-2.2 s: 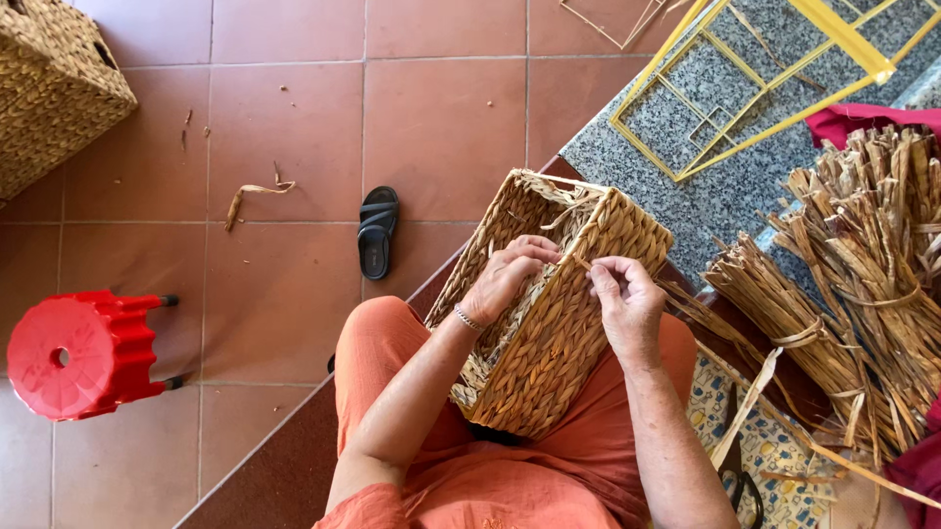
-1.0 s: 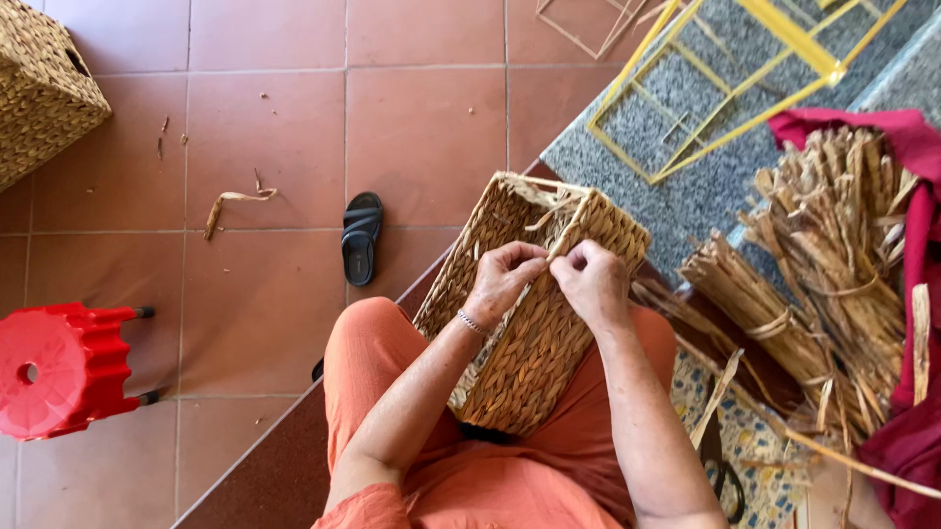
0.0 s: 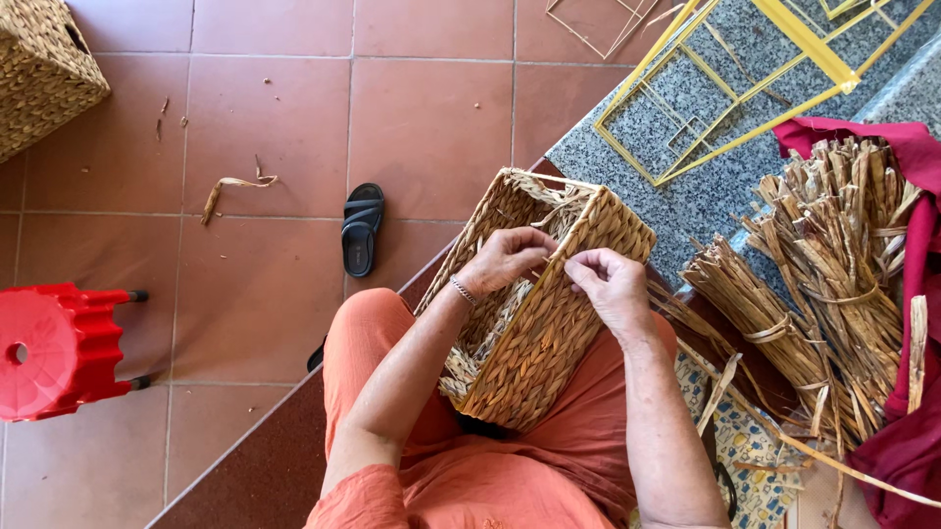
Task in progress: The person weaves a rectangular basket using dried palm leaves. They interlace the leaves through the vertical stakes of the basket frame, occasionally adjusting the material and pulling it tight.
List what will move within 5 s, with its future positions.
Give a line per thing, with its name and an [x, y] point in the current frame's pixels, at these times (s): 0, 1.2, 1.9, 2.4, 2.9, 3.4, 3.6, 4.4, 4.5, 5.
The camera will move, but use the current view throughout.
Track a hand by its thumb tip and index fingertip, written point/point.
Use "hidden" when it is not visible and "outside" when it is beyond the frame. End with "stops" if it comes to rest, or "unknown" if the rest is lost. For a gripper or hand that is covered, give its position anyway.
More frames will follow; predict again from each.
long dried palm leaf strip: [560, 260] [563, 257] [569, 258] [586, 272] [610, 298] [596, 346] [568, 365] [416, 196] [376, 183] [401, 190]
left hand: [546, 251]/[555, 250] [549, 248]/[555, 247] [529, 238]/[534, 242] [552, 256]/[559, 237] [554, 256]/[550, 252] [563, 255]/[555, 251] [555, 272]/[554, 251] [440, 192]/[445, 190] [412, 180]/[417, 177] [353, 165]/[332, 142]
right hand: [570, 266]/[571, 264] [567, 255]/[576, 260] [571, 260]/[572, 259] [584, 277]/[583, 273] [619, 304]/[625, 311] [586, 343]/[587, 349] [574, 347]/[556, 340] [564, 263]/[575, 266] stops

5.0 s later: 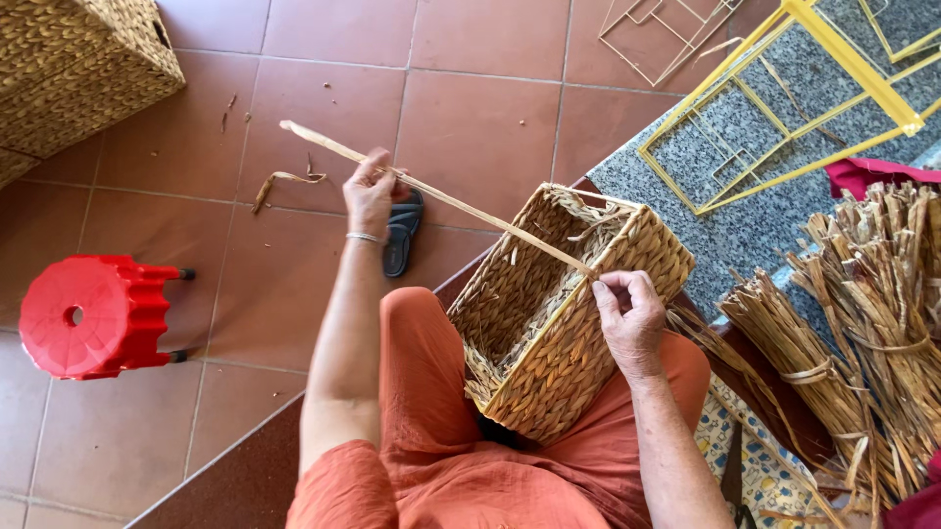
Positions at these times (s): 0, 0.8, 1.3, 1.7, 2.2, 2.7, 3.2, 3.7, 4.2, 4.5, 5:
long dried palm leaf strip: [438, 195] [471, 184] [468, 197] [458, 210] [492, 195] [495, 204] [475, 209] [478, 201] [490, 206] [590, 264] [689, 408]
left hand: [394, 168]/[376, 145] [517, 224]/[529, 237] [565, 264]/[568, 262] [562, 275]/[566, 266] [569, 279]/[570, 270] [564, 272]/[569, 267] [563, 267]/[572, 263] [571, 264]/[572, 265] [577, 270]/[574, 264] [578, 268]/[573, 265] [578, 271]/[579, 258]
right hand: [596, 284]/[606, 283] [584, 284]/[593, 282] [584, 285]/[594, 283] [586, 285]/[594, 284] [588, 286]/[595, 284] [588, 285]/[593, 281] [579, 288]/[590, 281] [582, 288]/[591, 283] [603, 288]/[601, 289] [662, 345]/[657, 344] [799, 522]/[807, 521]

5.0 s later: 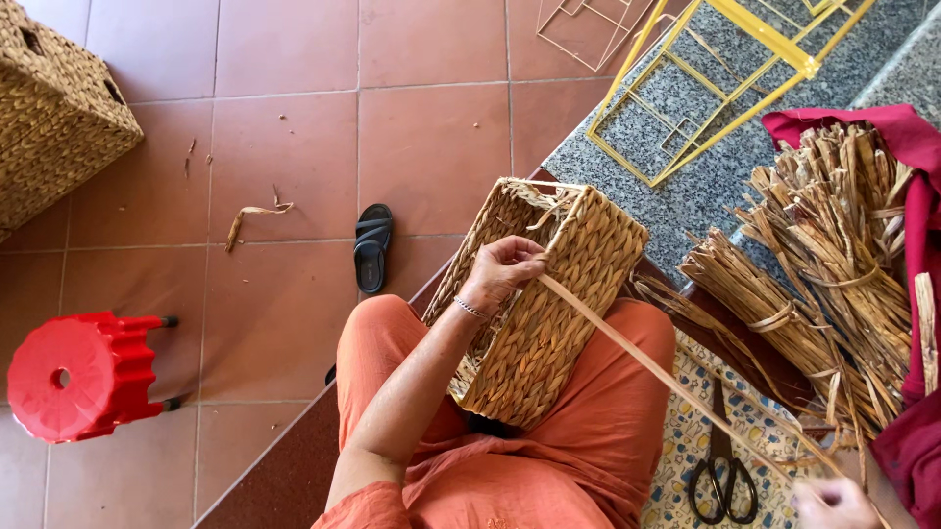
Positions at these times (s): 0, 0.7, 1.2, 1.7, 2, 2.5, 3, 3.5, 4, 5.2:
long dried palm leaf strip: [669, 382] [628, 337] [619, 344] [604, 378] [534, 342] [469, 248] [384, 198] [390, 208] [394, 191] [450, 213]
left hand: [542, 263]/[542, 251] [549, 255]/[534, 266] [528, 284]/[530, 273] [537, 277]/[536, 272] [536, 269]/[534, 274] [460, 240]/[464, 240] [337, 183]/[336, 181] [318, 189]/[307, 165] [422, 215]/[449, 234] [538, 274]/[538, 261]
right hand: [793, 479]/[800, 476] [583, 317]/[589, 306] [587, 323]/[588, 336] [592, 328]/[575, 340] [563, 288]/[548, 285] [551, 277]/[548, 249] [553, 280]/[553, 247] [553, 281]/[553, 246] [552, 281]/[553, 245] [552, 278]/[567, 248]

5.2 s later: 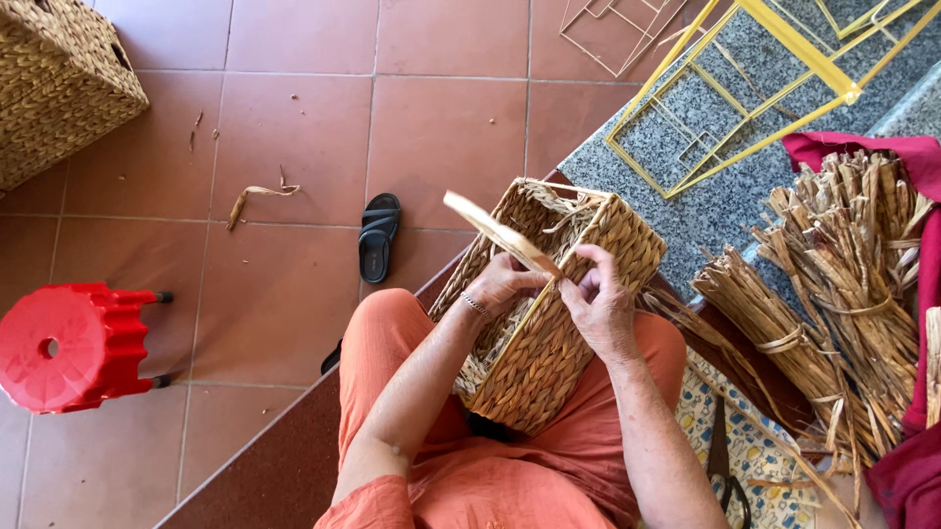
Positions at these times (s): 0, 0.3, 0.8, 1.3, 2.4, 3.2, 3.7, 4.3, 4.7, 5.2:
long dried palm leaf strip: [463, 207] [462, 200] [459, 195] [507, 200] [649, 384] [583, 347] [551, 380] [483, 252] [415, 202] [412, 216]
left hand: [548, 275]/[549, 262] [543, 264]/[547, 260] [545, 265]/[549, 258] [548, 268]/[552, 250] [554, 261]/[549, 269] [552, 274]/[539, 283] [549, 295]/[539, 285] [479, 234]/[485, 238] [408, 193]/[366, 172] [342, 189]/[342, 191]
right hand: [564, 280]/[581, 251] [561, 279]/[570, 275] [557, 276]/[561, 282] [566, 271]/[567, 281] [735, 426]/[742, 411] [573, 337]/[581, 352] [530, 354]/[531, 358] [554, 280]/[558, 247] [551, 292]/[573, 243] [550, 307]/[551, 288]

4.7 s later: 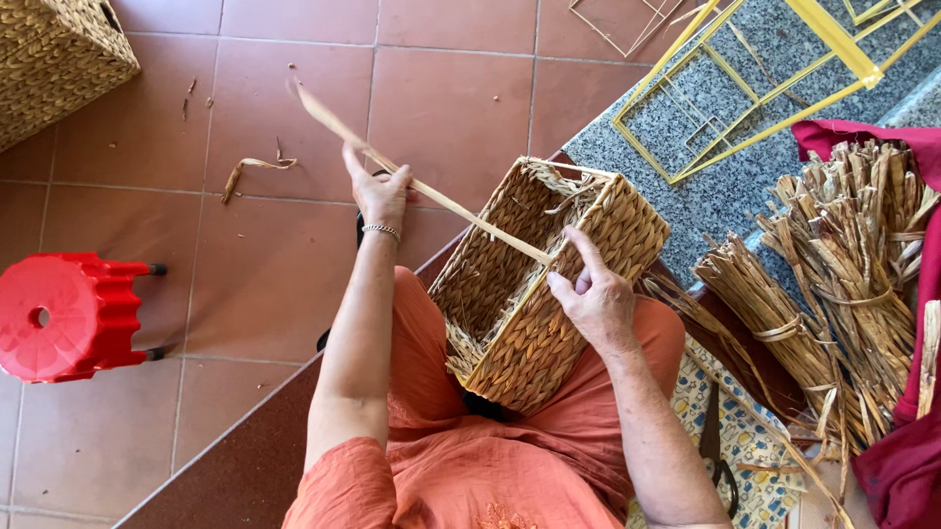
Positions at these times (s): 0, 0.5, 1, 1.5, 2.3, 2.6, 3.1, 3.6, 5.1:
long dried palm leaf strip: [416, 184] [412, 199] [449, 193] [452, 190] [478, 194] [489, 235] [582, 310] [630, 381] [542, 374]
left hand: [409, 175]/[365, 152] [341, 169]/[340, 171] [505, 234]/[514, 242] [536, 264]/[536, 256] [539, 261]/[546, 246] [537, 260]/[543, 251] [541, 268]/[542, 257] [542, 268]/[539, 253] [545, 274]/[542, 271]
right hand: [552, 278]/[575, 229] [551, 293]/[552, 274] [550, 291]/[552, 273] [549, 288]/[560, 273] [553, 271]/[558, 274] [577, 289]/[576, 294] [697, 416]/[697, 422] [718, 489]/[728, 472] [548, 331]/[540, 336]

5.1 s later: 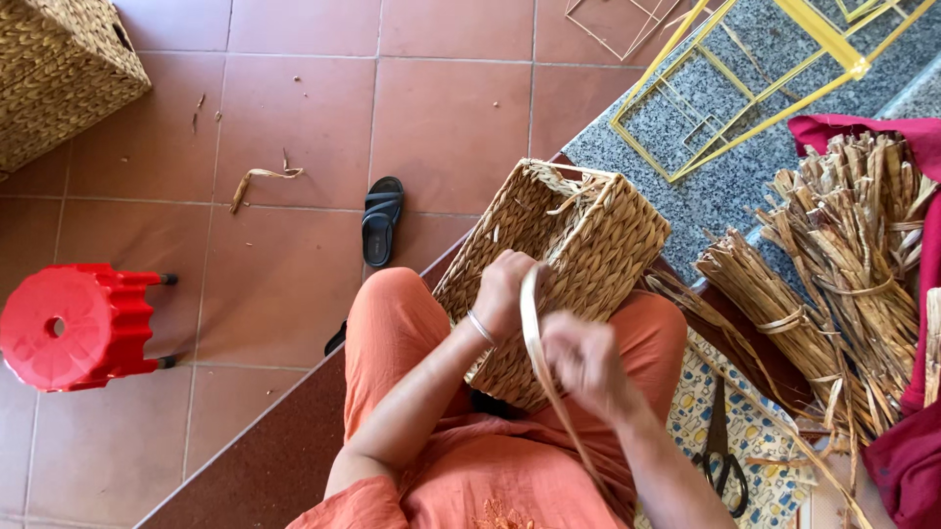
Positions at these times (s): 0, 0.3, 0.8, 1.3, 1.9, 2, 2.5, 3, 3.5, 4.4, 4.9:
partly woven rectangular basket: [550, 284] [548, 285] [547, 288] [548, 286] [547, 284] [548, 284] [547, 286] [553, 283] [560, 264] stops
long dried palm leaf strip: [544, 375] [494, 289] [422, 199] [419, 201] [434, 176] [436, 179] [422, 205] [411, 212] [450, 243] [554, 295] [557, 295]
black scissors: [718, 441] [718, 441] [718, 441] [718, 441] [718, 441] [718, 441] [718, 441] [718, 441] [708, 424] [679, 419] [698, 415]
left hand: [545, 275]/[542, 272] [527, 251]/[531, 264] [417, 184]/[399, 172] [381, 189]/[371, 162] [452, 209]/[474, 227] [462, 216]/[479, 231] [507, 259]/[511, 257] [502, 262]/[502, 254] [542, 297]/[557, 291] [639, 321]/[640, 315] [646, 328]/[647, 322]
right hand: [548, 331]/[541, 337] [553, 273]/[548, 250] [548, 284]/[555, 250] [559, 295]/[551, 277] [560, 292]/[549, 279] [560, 292]/[549, 279] [558, 293]/[549, 279] [597, 315]/[595, 297] [686, 465]/[709, 454] [687, 476]/[654, 400] [688, 443]/[670, 402]

